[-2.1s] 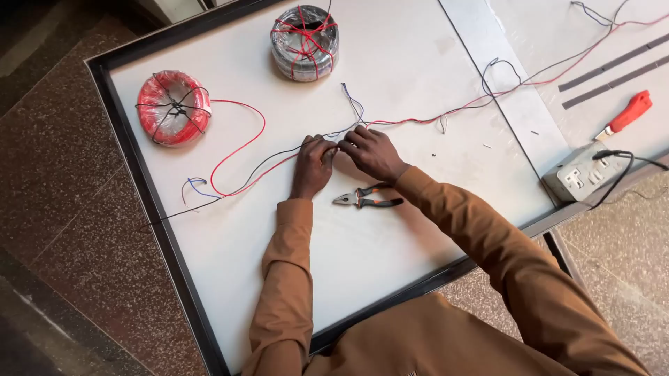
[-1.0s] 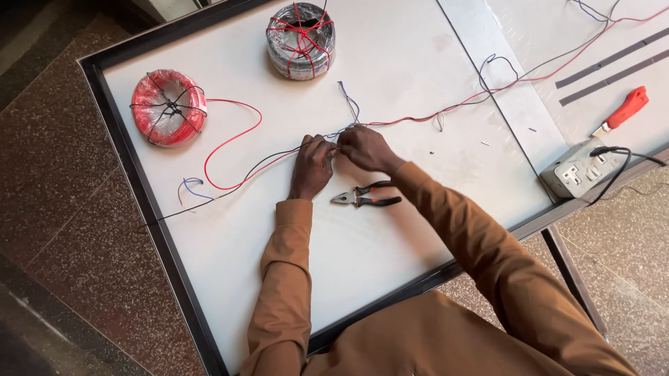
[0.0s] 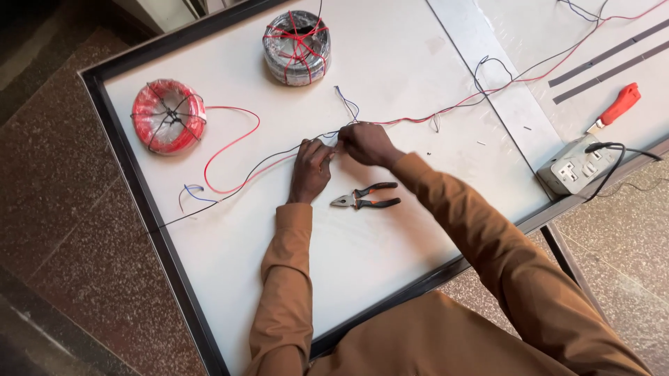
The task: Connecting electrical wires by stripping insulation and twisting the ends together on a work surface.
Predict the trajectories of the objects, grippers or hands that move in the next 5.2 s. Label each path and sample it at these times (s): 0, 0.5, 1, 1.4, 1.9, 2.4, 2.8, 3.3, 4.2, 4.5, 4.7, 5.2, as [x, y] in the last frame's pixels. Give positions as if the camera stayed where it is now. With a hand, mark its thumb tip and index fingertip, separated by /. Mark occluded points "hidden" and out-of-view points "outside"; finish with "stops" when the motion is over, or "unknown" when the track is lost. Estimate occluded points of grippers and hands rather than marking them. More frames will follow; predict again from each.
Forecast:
pliers with black and orange handles: [362, 198] [362, 198] [362, 198] [362, 198] [362, 198] [362, 198] [362, 198] [362, 198] [355, 225] [287, 259] [234, 269] [214, 268]
long red wire: [334, 149] [330, 150] [334, 149] [332, 149] [333, 148] [334, 147] [334, 153] [306, 173] [269, 194] [258, 194] [227, 201] [212, 200]
left hand: [330, 154]/[334, 155] [330, 153]/[331, 153] [329, 151]/[332, 151] [330, 151]/[333, 153] [331, 153]/[335, 154] [330, 149]/[333, 148] [332, 155]/[330, 152] [272, 193]/[260, 205] [217, 230]/[210, 234] [203, 229]/[197, 224] [178, 230]/[171, 228] [169, 228]/[172, 208]
right hand: [346, 145]/[345, 143] [335, 149]/[335, 150] [345, 155]/[344, 146] [335, 148]/[341, 152] [341, 148]/[344, 150] [351, 169]/[346, 155] [346, 152]/[345, 152] [345, 148]/[347, 150] [349, 230]/[347, 217] [285, 267]/[279, 254] [229, 274]/[227, 264] [210, 276]/[211, 259]

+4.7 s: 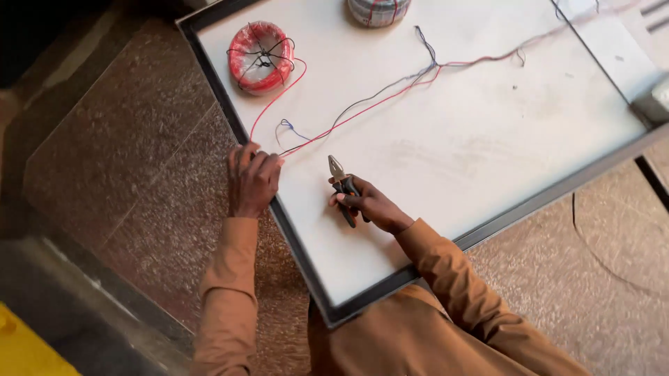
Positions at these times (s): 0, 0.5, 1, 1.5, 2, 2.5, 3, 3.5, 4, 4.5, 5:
pliers with black and orange handles: [344, 188] [315, 196] [304, 186] [295, 185] [300, 189] [300, 189] [300, 189] [292, 195] [301, 158] [298, 143] [322, 142]
long red wire: [326, 133] [312, 132] [313, 131] [310, 123] [312, 110] [311, 120] [319, 121] [315, 120] [301, 110] [297, 120] [319, 125]
long black wire: [355, 103] [355, 103] [355, 103] [337, 81] [343, 79] stops
short blue and red wire lead: [284, 124] [284, 124] [284, 124] [284, 124] [282, 118] [271, 122] stops
left hand: [283, 160]/[276, 159] [272, 160]/[273, 143] [272, 159]/[268, 145] [269, 148]/[260, 105] [265, 142]/[262, 103] [275, 149]/[269, 137] [274, 145]/[273, 148] [276, 143]/[279, 141] [261, 125]/[267, 123] [261, 135]/[275, 130] [263, 144]/[262, 149]
right hand: [337, 195]/[332, 189] [310, 205]/[307, 193] [296, 194]/[300, 189] [292, 195]/[298, 179] [298, 124]/[297, 119] [287, 149]/[291, 145] [307, 156]/[309, 148] [298, 205]/[298, 203] [299, 171]/[296, 153] [295, 155]/[295, 141] [318, 150]/[316, 143]

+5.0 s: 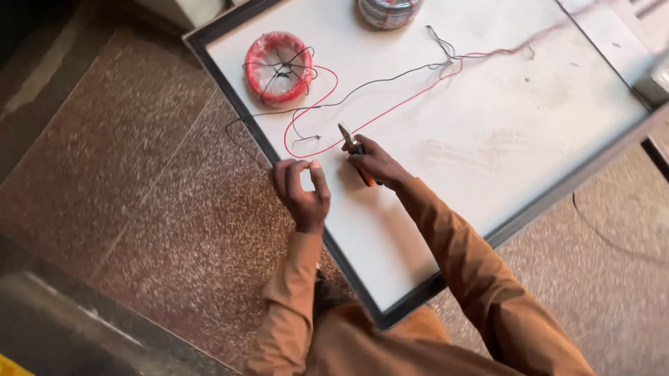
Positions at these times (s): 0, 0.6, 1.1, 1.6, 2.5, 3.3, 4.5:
pliers with black and orange handles: [355, 153] [360, 149] [377, 140] [391, 152] [404, 195] stops
long red wire: [349, 135] [351, 135] [366, 133] [353, 127] [357, 137] stops
left hand: [313, 163]/[311, 168] [318, 146]/[323, 139] [322, 146]/[305, 151] [350, 133]/[354, 132] [354, 144]/[358, 140] [348, 146]/[351, 145] [354, 147]/[356, 144]
right hand: [351, 160]/[346, 153] [352, 162]/[345, 151] [365, 160]/[360, 142] [390, 173]/[371, 142] [368, 142]/[362, 138] [358, 133]/[362, 136] [360, 137]/[356, 140]

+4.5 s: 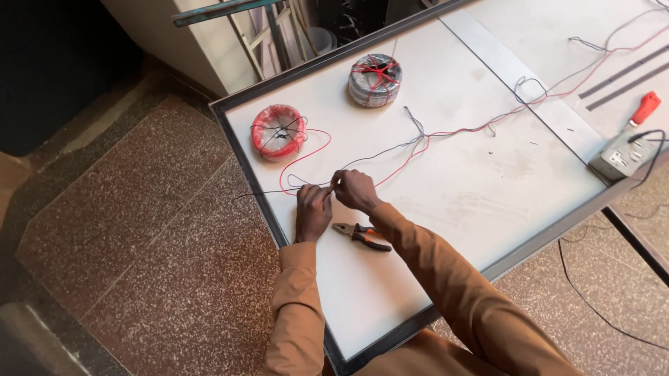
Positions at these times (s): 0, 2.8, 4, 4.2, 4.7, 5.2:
long red wire: [332, 188] [349, 180] [344, 175] stops
short blue and red wire lead: [294, 179] hidden hidden hidden [302, 151] [299, 149]
right hand: [338, 186]/[335, 189] [338, 179]/[336, 180] [343, 178]/[340, 169] [345, 174]/[342, 178] [347, 177]/[346, 182] [353, 174]/[353, 171]

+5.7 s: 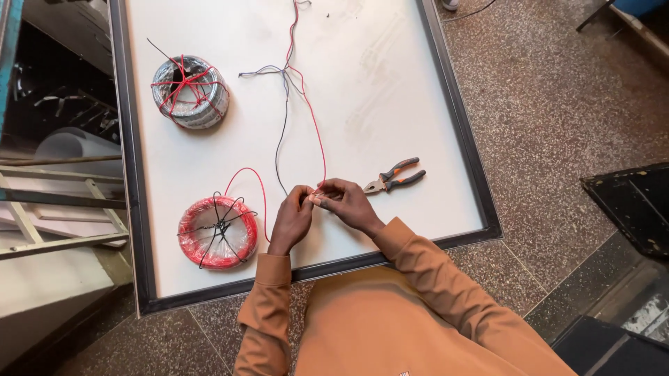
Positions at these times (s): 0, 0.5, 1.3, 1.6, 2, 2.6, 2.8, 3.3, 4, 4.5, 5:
right hand: [315, 200]/[316, 188] [329, 190]/[318, 189] [321, 197]/[313, 190] [322, 193]/[312, 194] [328, 188]/[316, 191] [315, 185]/[315, 186] [323, 191]/[317, 190] [317, 188]/[314, 183] [321, 189]/[317, 191] [316, 184]/[317, 180] [316, 182]/[316, 182]

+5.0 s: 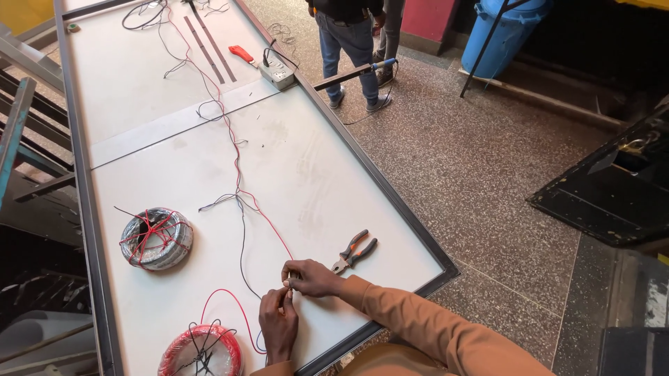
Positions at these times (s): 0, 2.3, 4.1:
right hand: [286, 283]/[286, 282] [290, 292]/[291, 294] [296, 294]/[289, 297]

